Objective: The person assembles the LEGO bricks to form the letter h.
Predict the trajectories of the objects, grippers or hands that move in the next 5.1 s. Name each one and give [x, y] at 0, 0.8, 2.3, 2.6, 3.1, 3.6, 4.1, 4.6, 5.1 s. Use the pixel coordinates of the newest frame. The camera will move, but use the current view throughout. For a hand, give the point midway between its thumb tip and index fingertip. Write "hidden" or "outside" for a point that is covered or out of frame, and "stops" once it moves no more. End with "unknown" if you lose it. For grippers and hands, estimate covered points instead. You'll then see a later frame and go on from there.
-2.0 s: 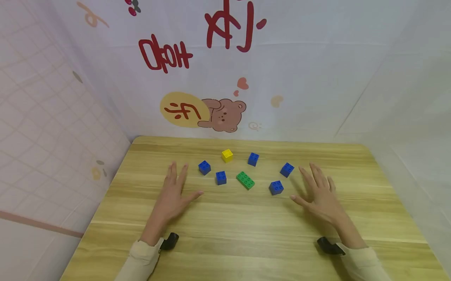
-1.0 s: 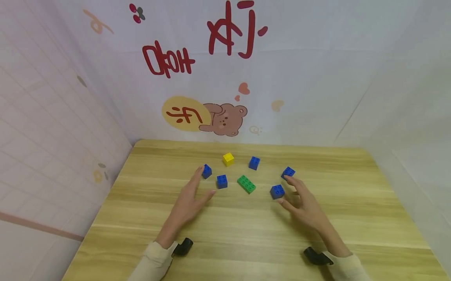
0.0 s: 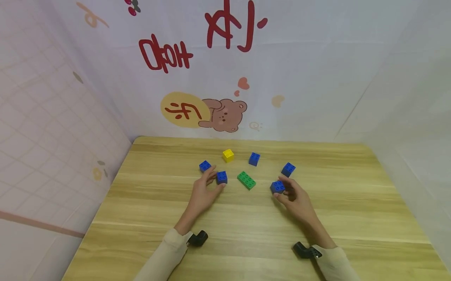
blue square brick: [222, 178] [222, 178] [223, 181] [224, 183] [226, 184] [229, 186] [231, 189] [234, 190] [236, 191]
blue square brick: [278, 187] [277, 187] [275, 189] [273, 190] [271, 191] [270, 192] [268, 193] [265, 193] [261, 193]
left hand: [220, 176] [222, 178] [223, 181] [224, 183] [226, 185] [229, 188] [232, 190] [235, 191] [236, 192]
right hand: [278, 187] [278, 187] [275, 190] [273, 192] [271, 193] [270, 194] [268, 195] [265, 195] [260, 195]

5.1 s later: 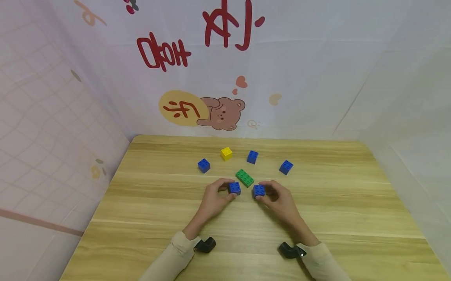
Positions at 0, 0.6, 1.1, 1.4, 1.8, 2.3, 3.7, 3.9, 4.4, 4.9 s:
blue square brick: [235, 188] [238, 190] [241, 190] [243, 190] [245, 191] [246, 193] stops
blue square brick: [259, 190] [257, 189] [256, 186] [256, 185] [254, 185] [252, 187] stops
left hand: [235, 190] [238, 191] [240, 192] [242, 192] [246, 192] stops
right hand: [258, 192] [256, 191] [256, 188] [257, 187] [253, 187] [251, 189] [249, 189] stops

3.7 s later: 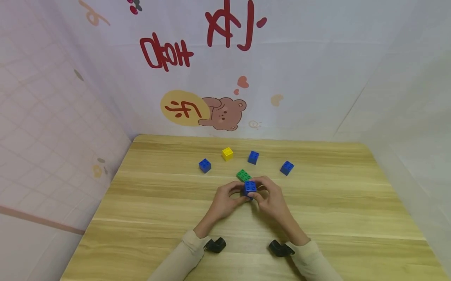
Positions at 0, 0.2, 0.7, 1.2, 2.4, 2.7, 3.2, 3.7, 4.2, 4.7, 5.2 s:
blue square brick: [248, 195] [248, 194] [248, 195] [248, 194] [255, 188] stops
blue square brick: [251, 187] [251, 187] [250, 187] [250, 187] [256, 179] stops
left hand: [248, 193] [249, 193] [248, 193] [248, 193] [216, 173] [207, 172] [198, 170] [200, 169] [203, 169] [204, 166] [208, 167]
right hand: [250, 189] [250, 188] [248, 189] [248, 189] [261, 180] [270, 179] [283, 172] [291, 168] [288, 170] stops

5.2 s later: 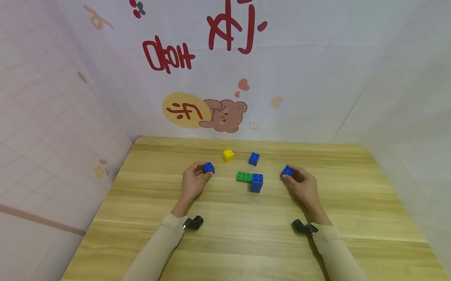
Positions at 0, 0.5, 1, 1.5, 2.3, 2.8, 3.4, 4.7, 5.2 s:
blue square brick: [209, 169] [210, 170] [211, 174] [213, 178] [222, 185] [226, 192] [234, 198] [237, 204] [237, 204]
blue square brick: [287, 172] [284, 176] [281, 180] [279, 183] [273, 188] [268, 194] [265, 197] [253, 208] [250, 201]
left hand: [209, 169] [210, 171] [212, 174] [214, 179] [223, 188] [227, 193] [235, 200] [240, 205] [239, 205]
right hand: [287, 171] [283, 175] [280, 180] [278, 182] [271, 189] [266, 194] [263, 197] [251, 207] [248, 202]

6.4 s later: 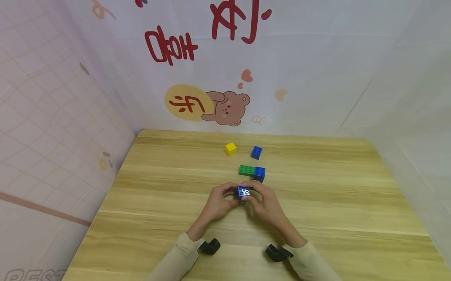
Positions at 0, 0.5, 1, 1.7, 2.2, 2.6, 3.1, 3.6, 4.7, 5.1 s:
blue square brick: [240, 198] [240, 199] [241, 198] [240, 198] [241, 198] [240, 197] [241, 196] [243, 197] [243, 190] [244, 188]
blue square brick: [244, 192] [244, 192] [244, 191] [243, 190] [243, 191] [243, 191] [244, 190] [243, 189] [243, 181] [244, 179]
left hand: [241, 196] [242, 196] [242, 196] [243, 196] [243, 196] [244, 196] [243, 195] [244, 195] [243, 189] [244, 186]
right hand: [241, 193] [241, 193] [241, 192] [240, 190] [240, 191] [240, 192] [241, 191] [248, 192] [271, 175] [273, 169]

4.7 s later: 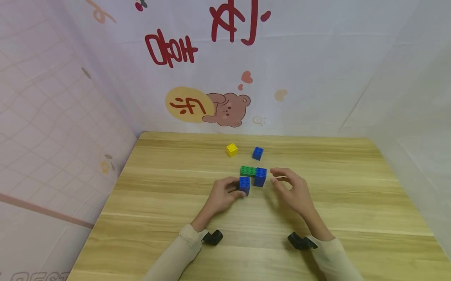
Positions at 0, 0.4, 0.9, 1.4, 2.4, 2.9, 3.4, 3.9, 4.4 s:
blue square brick: [245, 191] [245, 189] [245, 186] [247, 183] [247, 182] [247, 182] [247, 182] [247, 180] [243, 184]
blue square brick: [245, 183] [245, 180] [245, 178] [247, 174] [247, 173] [247, 174] [247, 172] [247, 170] [244, 174]
green flat rectangular brick: [249, 171] [249, 171] [249, 171] [249, 171] [250, 166] [250, 167] [254, 166] [266, 168] [267, 174]
left hand: [245, 190] [245, 188] [245, 184] [247, 180] [247, 180] [247, 180] [247, 179] [247, 178] [244, 182]
right hand: [272, 176] [274, 170] [268, 168] [265, 169] [265, 170] [263, 168] [263, 167] [271, 166] [272, 171]

